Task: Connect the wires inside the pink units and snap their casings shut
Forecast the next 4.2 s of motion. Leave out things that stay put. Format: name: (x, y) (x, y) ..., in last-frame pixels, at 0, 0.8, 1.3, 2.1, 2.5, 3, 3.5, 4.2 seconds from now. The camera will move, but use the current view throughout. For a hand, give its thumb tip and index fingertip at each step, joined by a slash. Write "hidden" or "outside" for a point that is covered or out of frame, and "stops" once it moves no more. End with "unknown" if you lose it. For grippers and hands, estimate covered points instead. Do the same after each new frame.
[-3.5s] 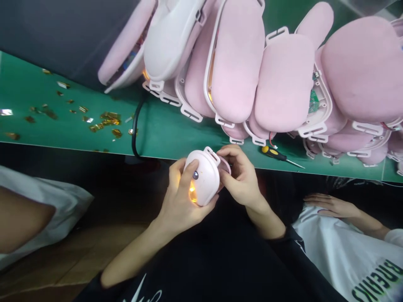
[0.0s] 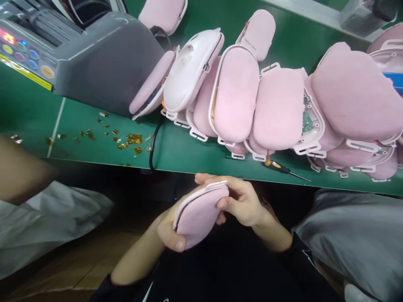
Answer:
pink oval unit with white casing: (199, 214) (185, 182) (200, 175) (211, 174) (241, 182) (233, 193) (188, 197) (207, 169)
right hand: (216, 207)/(205, 179) (217, 192)/(216, 165) (214, 181)/(211, 168) (213, 194)/(216, 172) (268, 230)/(257, 192) (230, 213)/(237, 194) (248, 207)/(258, 170) (213, 172)/(215, 167)

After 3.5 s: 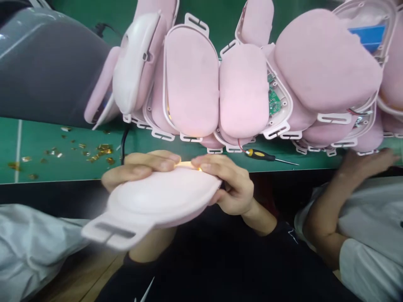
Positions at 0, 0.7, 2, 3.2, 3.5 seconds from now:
pink oval unit with white casing: (161, 200) (188, 167) outside outside outside
pink oval unit with white casing: (256, 20) (256, 20) (256, 20) outside (200, 8)
left hand: (213, 178)/(209, 158) (173, 171)/(177, 166) (145, 152)/(134, 143) (156, 154)/(162, 148) (162, 152)/(168, 144)
right hand: (208, 204)/(210, 162) (184, 170)/(185, 165) outside outside (213, 23)/outside

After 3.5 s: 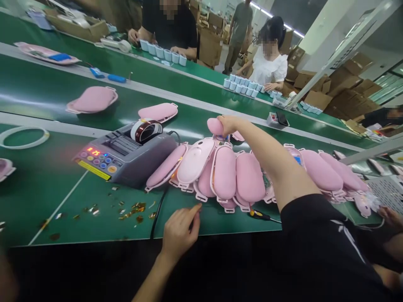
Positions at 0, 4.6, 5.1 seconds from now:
pink oval unit with white casing: (217, 128) (171, 270) (169, 271)
right hand: (225, 138)/(218, 122) (200, 239)/(194, 247) (192, 228)/(188, 228)

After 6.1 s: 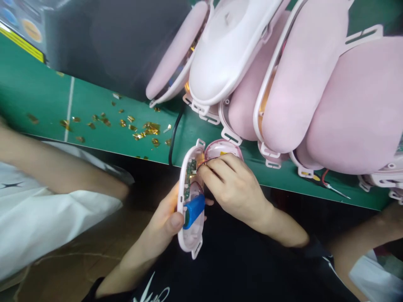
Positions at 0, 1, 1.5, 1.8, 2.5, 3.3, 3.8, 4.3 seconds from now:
pink oval unit with white casing: (197, 193) (221, 198) (222, 214) (218, 215) (221, 207) (221, 203) (235, 243) (268, 246)

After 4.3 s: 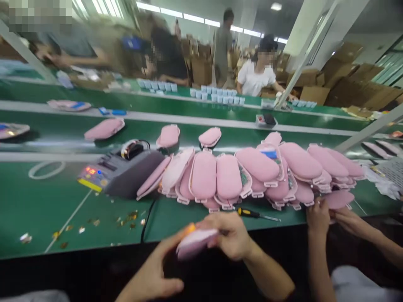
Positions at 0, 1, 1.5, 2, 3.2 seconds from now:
pink oval unit with white casing: (196, 242) (199, 223) (199, 242) (158, 243) (156, 235)
left hand: (189, 278)/(188, 228) (191, 232)/(196, 224) (198, 243)/(198, 225) (185, 234)/(183, 232) (166, 234)/(169, 231)
right hand: (199, 257)/(191, 236) (203, 234)/(201, 219) (201, 245)/(197, 225) (168, 251)/(168, 231) (178, 234)/(169, 225)

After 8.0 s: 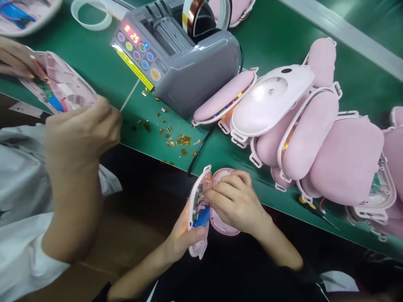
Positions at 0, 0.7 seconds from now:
pink oval unit with white casing: (209, 210) (219, 213)
left hand: (204, 225)/(210, 186) (222, 238)/(217, 180)
right hand: (210, 193)/(206, 196) (215, 199)/(215, 203)

